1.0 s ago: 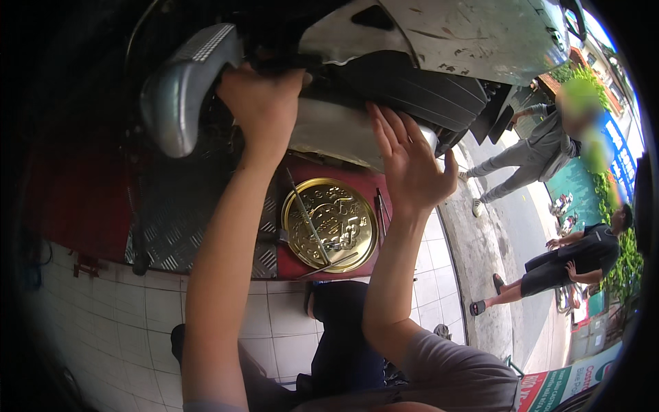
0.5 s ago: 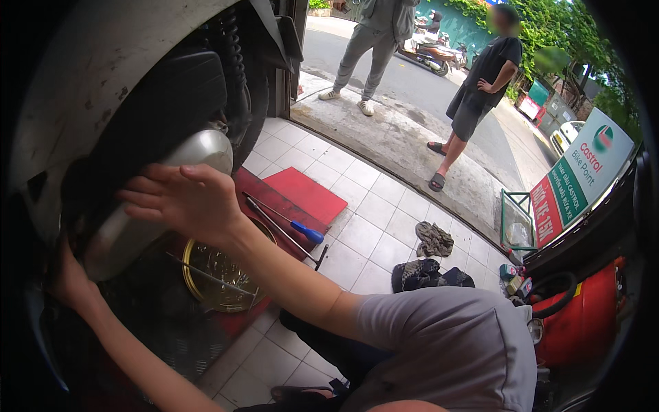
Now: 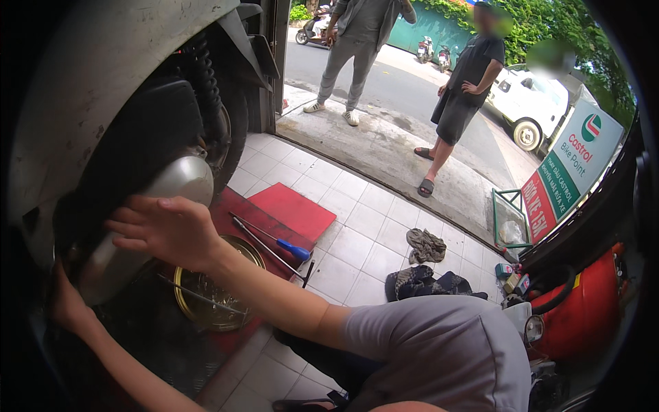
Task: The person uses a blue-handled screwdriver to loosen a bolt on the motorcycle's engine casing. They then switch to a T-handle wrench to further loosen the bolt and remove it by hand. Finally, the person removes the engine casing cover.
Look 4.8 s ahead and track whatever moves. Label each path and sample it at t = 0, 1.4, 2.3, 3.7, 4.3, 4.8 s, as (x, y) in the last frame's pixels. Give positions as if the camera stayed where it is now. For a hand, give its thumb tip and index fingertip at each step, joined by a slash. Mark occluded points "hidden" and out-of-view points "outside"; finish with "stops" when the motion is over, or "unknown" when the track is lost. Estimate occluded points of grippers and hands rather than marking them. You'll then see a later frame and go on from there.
left hand: (54, 256)/(54, 261) (59, 241)/(60, 246) (63, 245)/(64, 250) (58, 245)/(62, 252) (54, 247)/(57, 251) (52, 240)/(55, 245)
right hand: (161, 200)/(140, 210) (185, 169)/(129, 180) unknown

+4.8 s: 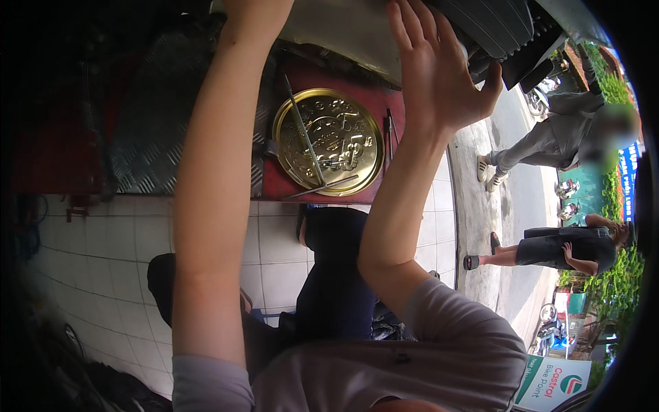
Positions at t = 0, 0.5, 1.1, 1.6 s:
left hand: outside outside outside (285, 215)/(280, 208)
right hand: (506, 66)/outside (502, 69)/outside (326, 107)/(334, 108) (314, 154)/(319, 139)

